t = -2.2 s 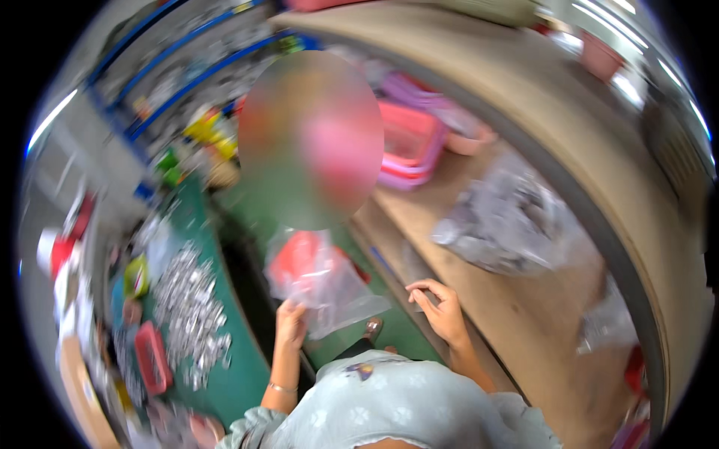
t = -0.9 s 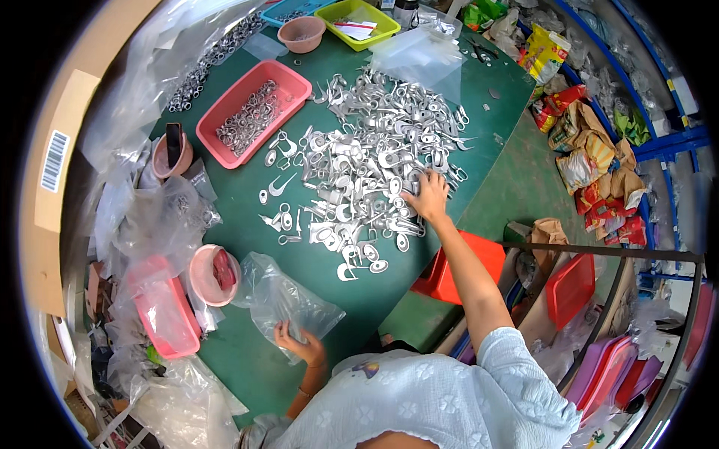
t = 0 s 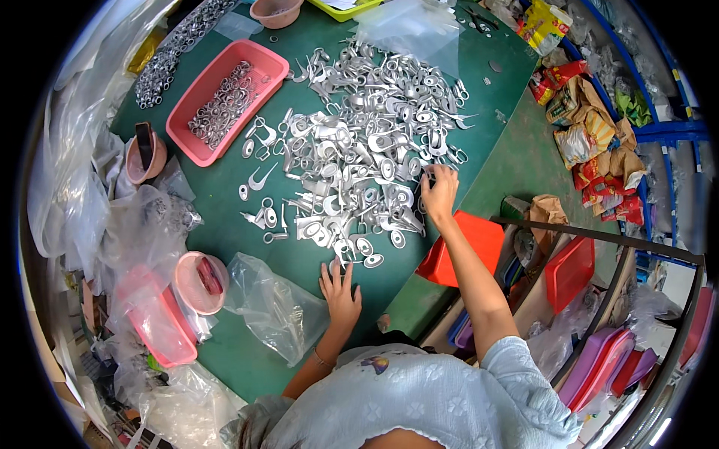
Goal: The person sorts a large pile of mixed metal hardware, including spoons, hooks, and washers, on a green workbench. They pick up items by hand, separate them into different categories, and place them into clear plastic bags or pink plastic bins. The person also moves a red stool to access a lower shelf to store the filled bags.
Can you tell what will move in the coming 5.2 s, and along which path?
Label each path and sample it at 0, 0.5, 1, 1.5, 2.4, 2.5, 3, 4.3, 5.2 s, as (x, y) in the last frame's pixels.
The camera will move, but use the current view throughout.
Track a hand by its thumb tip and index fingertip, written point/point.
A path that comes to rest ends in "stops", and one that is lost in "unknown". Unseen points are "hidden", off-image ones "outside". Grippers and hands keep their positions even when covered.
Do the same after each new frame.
round metal disc: hidden (402, 197) (410, 200) (426, 277) (514, 444) (516, 447) outside outside hidden
left hand: (357, 288)/(350, 265) (362, 284)/(348, 261) (357, 284)/(348, 264) (415, 298)/(402, 266) outside/(529, 432) outside/(532, 435) outside (516, 446)/(527, 447) (504, 435)/(516, 432)
right hand: (423, 180)/(427, 172) (400, 200)/(414, 194) (417, 200)/(428, 193) (441, 282)/(450, 265) (503, 445)/outside outside outside outside outside

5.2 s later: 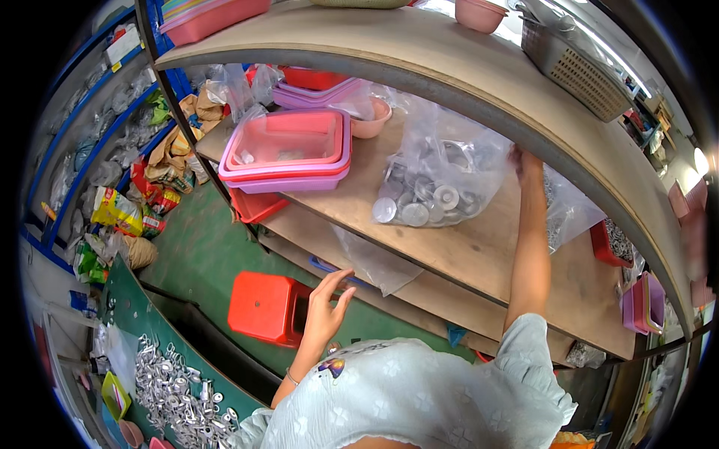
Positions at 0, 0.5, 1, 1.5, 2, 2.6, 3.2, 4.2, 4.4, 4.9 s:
clear plastic bag: outside outside outside outside outside outside (249, 448) outside stops
red plastic stool: (267, 308) (267, 308) (267, 308) (267, 308) (267, 308) (267, 308) (267, 308) (267, 308) (260, 301) (279, 292)
left hand: (353, 292)/(351, 271) (333, 311)/(324, 290) (289, 438)/outside outside outside outside outside outside outside (325, 433)/(315, 435)
right hand: (517, 136)/(515, 134) (536, 140)/(538, 135) (295, 337)/(289, 335) (279, 382)/(261, 374) (255, 441)/(244, 435) (195, 415)/(205, 417) (204, 427)/(213, 430) (245, 416)/(241, 419) (253, 361)/(244, 364) (284, 325)/(276, 320)

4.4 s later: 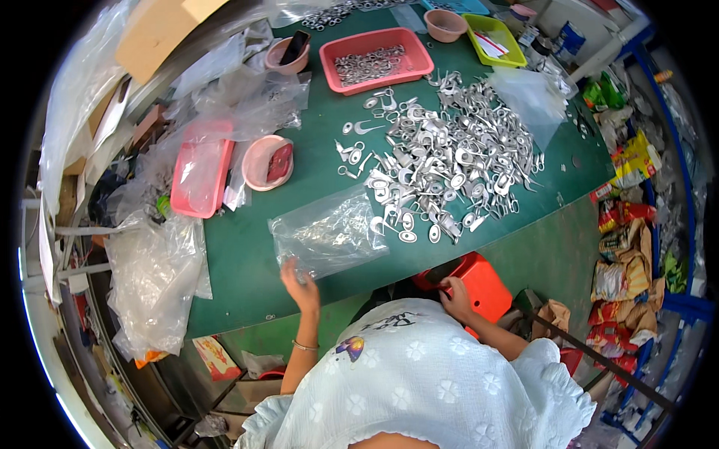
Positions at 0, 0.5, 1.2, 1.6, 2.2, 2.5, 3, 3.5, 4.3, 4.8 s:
metal lever with cylindrical head: hidden hidden hidden hidden hidden hidden (451, 200) (482, 216) (462, 236) (461, 227)
metal lever with cylindrical head: hidden hidden hidden hidden hidden hidden hidden hidden (472, 177) (479, 227)
left hand: (301, 273)/(294, 261) (326, 304)/(330, 294) (356, 323)/(359, 318) (396, 324)/(398, 322) (421, 345)/(423, 345) (430, 346)/(431, 349) (441, 283)/(437, 270) (476, 244)/(472, 230) (467, 232)/(469, 226) (472, 222)/(466, 208)
right hand: (439, 293)/(443, 280) (442, 325)/(451, 314) (490, 307)/(498, 293) (522, 293)/(526, 279) (514, 278)/(522, 263) (498, 254)/(500, 243) (453, 205)/(452, 195) (486, 211)/(474, 216) (473, 179)/(473, 171) (468, 190)/(468, 187)

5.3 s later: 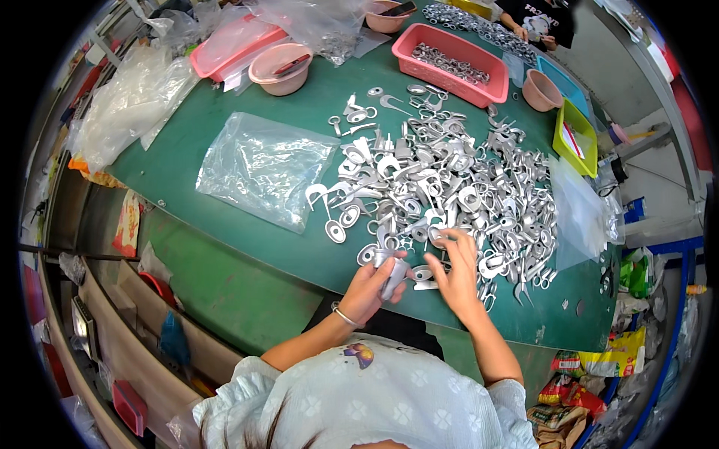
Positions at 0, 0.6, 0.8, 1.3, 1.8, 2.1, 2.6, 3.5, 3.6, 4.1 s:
metal lever with cylindrical head: (381, 260) (390, 217) (355, 206) (244, 141) stops
metal lever with cylindrical head: (395, 277) (401, 224) (364, 212) (246, 161) stops
metal lever tangled with a hook: hidden hidden hidden hidden hidden (474, 153) (505, 180) (456, 251) (452, 251) (456, 270)
left hand: (391, 261)/(408, 257) (319, 227)/(309, 199) (292, 210)/(285, 186) (247, 200)/(249, 190) (261, 210)/(259, 197) (262, 213)/(258, 199) (267, 221)/(259, 202) (444, 259)/(440, 268) (439, 259)/(432, 265) (430, 271)/(437, 268)
right hand: (428, 259)/(434, 242) (384, 222)/(383, 210) (349, 212)/(347, 193) (291, 203)/(286, 185) (464, 151)/(458, 143) (476, 162)/(480, 152) (516, 176)/(521, 166) (478, 258)/(476, 245) (474, 260)/(474, 246) (466, 279)/(471, 262)

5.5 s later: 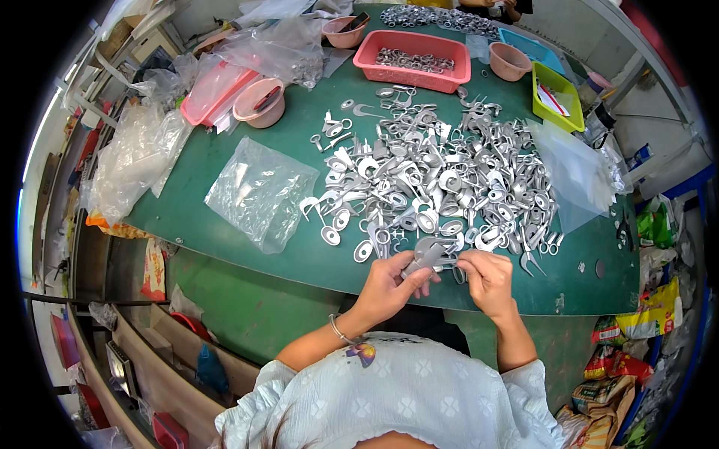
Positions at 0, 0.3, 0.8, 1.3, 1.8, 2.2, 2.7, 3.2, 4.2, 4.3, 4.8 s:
metal lever tangled with a hook: (426, 257) (424, 261) (416, 264) (422, 269) (457, 267) (603, 254) (618, 256) stops
left hand: (427, 267)/(431, 267) (426, 275)/(426, 276) (417, 276)/(417, 266) (417, 285)/(417, 284) (432, 279)/(441, 260) (415, 289)/(425, 274) (413, 291)/(423, 278) (410, 285)/(419, 273) (368, 261)/(374, 252) (354, 262)/(358, 252) (358, 270)/(364, 259)
right hand: (458, 260)/(461, 261) (452, 267)/(454, 268) (441, 276)/(443, 287) (454, 286)/(453, 298) (493, 274)/(489, 288) (605, 275)/(596, 278) (600, 251)/(607, 251) (506, 213)/(518, 198) (517, 175)/(518, 170) (512, 150)/(519, 141) (500, 157)/(502, 145)

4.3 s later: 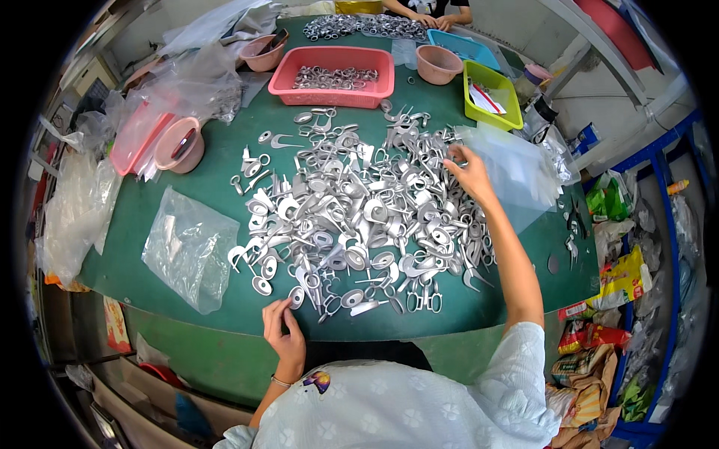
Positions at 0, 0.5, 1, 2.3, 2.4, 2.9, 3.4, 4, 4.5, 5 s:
metal lever with cylindrical head: hidden hidden hidden hidden hidden hidden hidden hidden (378, 276) (183, 274)
left hand: (290, 310)/(291, 300) (297, 314)/(300, 304) (296, 316)/(300, 305) (296, 316)/(301, 305) (296, 315)/(301, 305) (298, 316)/(302, 305) (299, 315)/(301, 305) (298, 313)/(301, 304) (322, 306)/(320, 284) (191, 277)/(183, 265)
right hand: (441, 163)/(448, 151) (429, 171)/(431, 158) (424, 227)/(421, 219) (449, 194)/(450, 181) (426, 206)/(426, 193) (430, 201)/(424, 197) (421, 194)/(421, 190) (427, 201)/(429, 199) (385, 268)/(379, 266) (367, 232)/(370, 227)

